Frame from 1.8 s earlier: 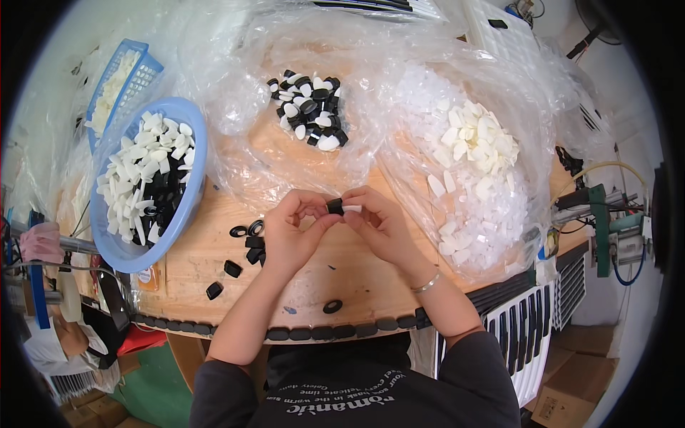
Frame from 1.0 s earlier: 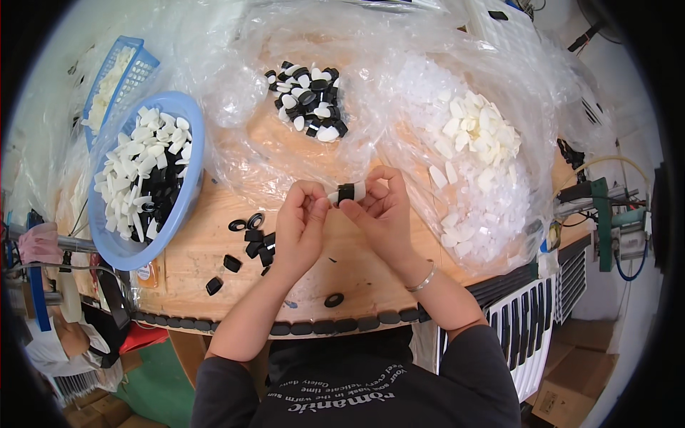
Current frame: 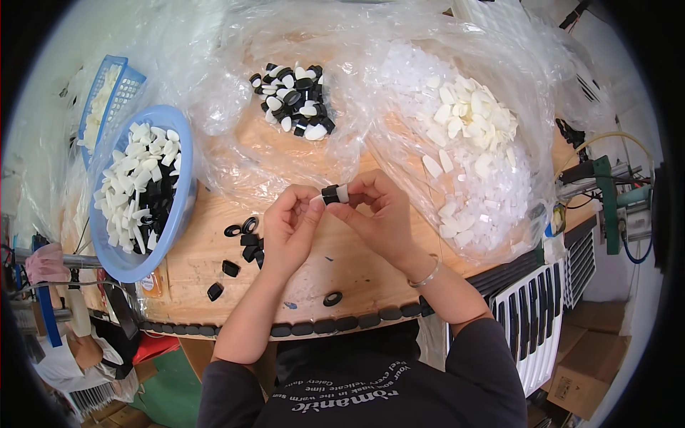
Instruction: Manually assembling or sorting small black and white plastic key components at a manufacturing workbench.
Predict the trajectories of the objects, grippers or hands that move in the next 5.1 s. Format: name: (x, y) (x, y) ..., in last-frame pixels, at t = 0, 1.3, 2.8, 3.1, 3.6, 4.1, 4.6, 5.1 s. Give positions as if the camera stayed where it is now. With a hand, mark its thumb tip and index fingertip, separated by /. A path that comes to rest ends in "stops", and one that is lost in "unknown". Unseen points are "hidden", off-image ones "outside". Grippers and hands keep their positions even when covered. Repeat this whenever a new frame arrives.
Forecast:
black oval plastic cap: (330, 195) (331, 206) (335, 212) (334, 211) (338, 202) (300, 195) (317, 206) (321, 204)
white oval plastic insert: (340, 194) (337, 203) (336, 210) (335, 210) (339, 200) (300, 195) (316, 205) (321, 202)
left hand: (319, 200)/(321, 200) (318, 212)/(319, 211) (324, 216)/(331, 209) (326, 220)/(329, 209) (329, 218)/(328, 195) (306, 207)/(296, 177) (320, 214)/(311, 184) (325, 214)/(319, 187)
right hand: (332, 209)/(350, 192) (334, 221)/(338, 205) (337, 225)/(342, 214) (337, 225)/(344, 214) (340, 222)/(344, 210) (416, 146)/(418, 133) (456, 185)/(458, 183) (390, 193)/(389, 183)

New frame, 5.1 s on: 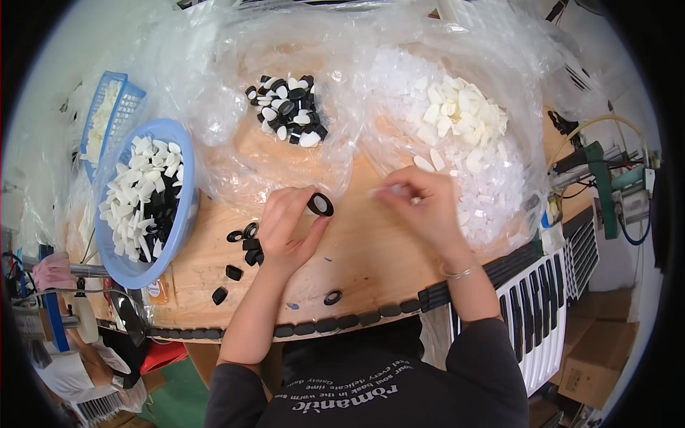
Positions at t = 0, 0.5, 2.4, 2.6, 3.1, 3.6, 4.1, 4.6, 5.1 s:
black oval plastic cap: (320, 204) (326, 203) (306, 197) (292, 190) (307, 193) (300, 194) (314, 194) (335, 201) (317, 193)
white oval plastic insert: (320, 203) (326, 202) (304, 197) (291, 189) (306, 193) (299, 194) (313, 194) hidden hidden
small translucent plastic piece: (381, 192) (332, 199) hidden hidden hidden hidden hidden hidden hidden
left hand: (324, 215)/(317, 188) (327, 211)/(319, 188) (317, 210)/(306, 183) (302, 201)/(286, 172) (310, 205)/(302, 177) (301, 205)/(294, 176) (314, 205)/(309, 178) (337, 214)/(329, 188) (323, 205)/(312, 178)
right hand: (386, 192)/(385, 183) (342, 198)/(338, 181) (360, 170)/(355, 167) (397, 112)/(396, 110) (380, 124)/(383, 119) (394, 109)/(392, 95) (408, 122)/(406, 115) (349, 173)/(343, 153) (371, 182)/(372, 169)

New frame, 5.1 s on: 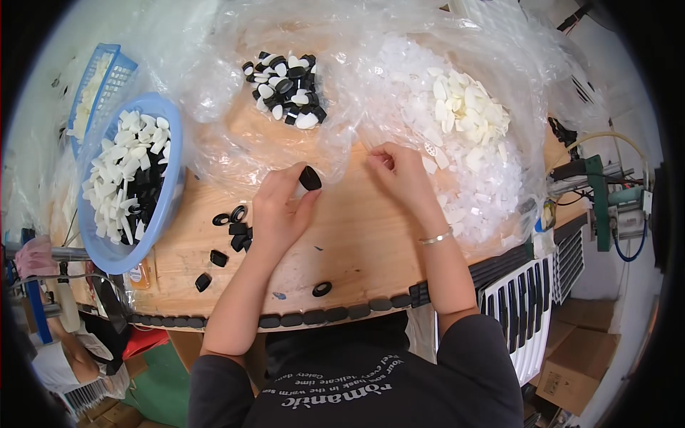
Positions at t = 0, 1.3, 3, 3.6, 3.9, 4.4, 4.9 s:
black oval plastic cap: (309, 179) (330, 201) hidden hidden hidden hidden hidden
black oval plastic cap: (239, 213) (239, 213) hidden (298, 188) (311, 188) (319, 196) (327, 176)
white oval plastic insert: (428, 165) (428, 165) hidden (427, 165) (431, 144) (330, 198) (346, 177)
left hand: (315, 191)/(306, 162) (326, 209)/(330, 180) (249, 219)/(242, 212) (298, 194)/(302, 181) (314, 199)/(315, 173) (323, 206)/(320, 181) (319, 192)/(315, 174)
right hand: (366, 170)/(367, 157) (328, 195)/(327, 190) (418, 149)/(420, 144) (432, 172)/(433, 162) (427, 156)/(423, 145) (337, 205)/(328, 198) (333, 188)/(325, 177)

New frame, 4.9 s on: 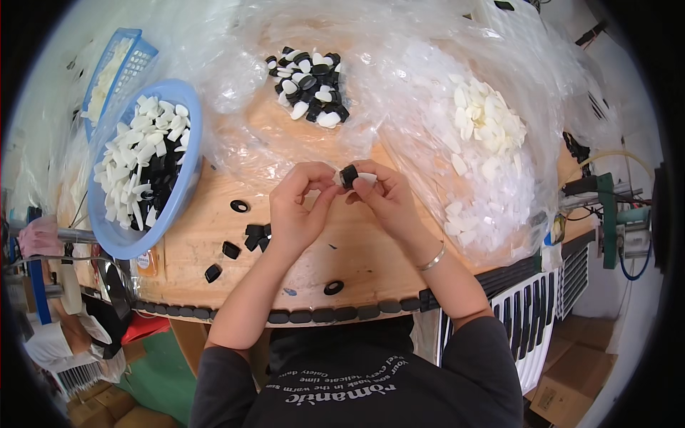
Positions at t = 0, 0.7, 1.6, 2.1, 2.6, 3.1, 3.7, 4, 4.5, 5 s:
black oval plastic cap: (348, 175) (345, 180) (353, 188) (357, 193) (357, 198) (359, 190) (321, 185) (334, 199) (355, 198) (362, 208)
white oval plastic insert: (365, 178) (364, 184) (354, 189) (357, 191) (355, 197) (359, 189) (325, 185) (332, 198) (353, 197) (360, 208)
small translucent plastic piece: hidden hidden hidden hidden hidden hidden hidden (438, 162) (361, 197) (363, 207)
left hand: (337, 191)/(335, 173) (337, 191)/(335, 188) (337, 196)/(341, 188) (339, 201)/(343, 193) (329, 202)/(338, 190) (342, 205)/(344, 185) (317, 196)/(307, 166) (330, 207)/(322, 176) (344, 207)/(346, 180) (354, 221)/(360, 189)
right hand: (351, 188)/(345, 176) (346, 193)/(347, 177) (348, 196)/(362, 182) (349, 204)/(354, 193) (353, 208)/(357, 198) (352, 204)/(355, 194) (433, 176)/(431, 165) (441, 167)/(440, 158) (368, 203)/(372, 197) (364, 218)/(362, 188)

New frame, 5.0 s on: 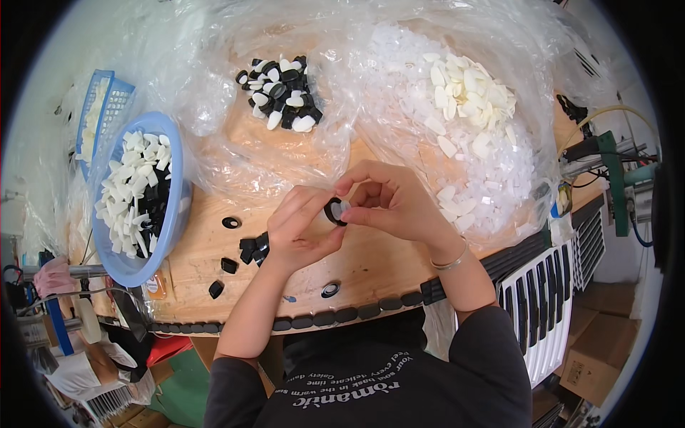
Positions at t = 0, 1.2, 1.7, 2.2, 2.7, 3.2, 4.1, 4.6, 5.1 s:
black oval plastic cap: (335, 211) (325, 202) (304, 205) (326, 203) (329, 202) (334, 194) hidden hidden hidden
black oval plastic cap: (231, 223) (231, 223) (231, 223) (231, 223) (231, 223) (231, 223) (229, 216) (228, 212) (316, 174)
white oval plastic insert: (336, 211) (324, 201) (303, 205) (326, 202) hidden hidden hidden hidden hidden
white oval plastic insert: hidden hidden hidden hidden hidden hidden hidden (443, 148) (341, 161)
left hand: (339, 222)/(336, 191) (325, 212)/(318, 188) (313, 221)/(301, 184) (326, 214)/(319, 185) (333, 214)/(326, 182) (333, 208)/(329, 177) (232, 215)/(233, 203) (237, 219)/(232, 207) (321, 186)/(315, 169)
right hand: (345, 219)/(338, 189) (350, 184)/(346, 182) (407, 142)/(409, 142) (358, 179)/(359, 180) (335, 198)/(341, 198) (333, 185)/(337, 182) (376, 80)/(385, 59) (450, 152)/(448, 140) (351, 164)/(345, 153)

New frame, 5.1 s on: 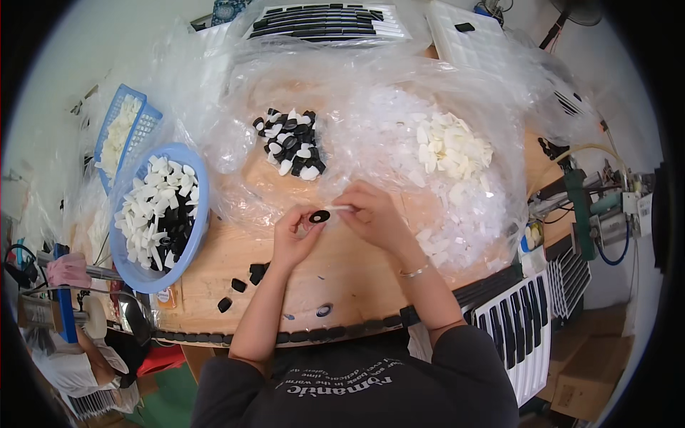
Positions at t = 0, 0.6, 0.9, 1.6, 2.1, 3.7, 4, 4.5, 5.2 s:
black oval plastic cap: (319, 216) (312, 224) (319, 215) (316, 216) (314, 219) (302, 218) (300, 218) (320, 217) (311, 224)
white oval plastic insert: (339, 208) (325, 229) (335, 217) (333, 223) (333, 224) (304, 219) (306, 217) (330, 225) (329, 230)
left hand: (321, 226)/(317, 212) (318, 235)/(315, 219) (318, 230)/(314, 219) (311, 226)/(311, 225) (310, 227)/(310, 226) (293, 220)/(282, 217) (280, 217)/(277, 213) (304, 230)/(306, 223) (315, 237)/(311, 220)
right hand: (347, 210)/(343, 202) (324, 232)/(318, 225) (328, 225)/(322, 217) (324, 228)/(318, 218) (323, 230)/(317, 220) (301, 226)/(300, 225) (304, 224)/(302, 223) (317, 233)/(312, 225) (324, 237)/(317, 228)

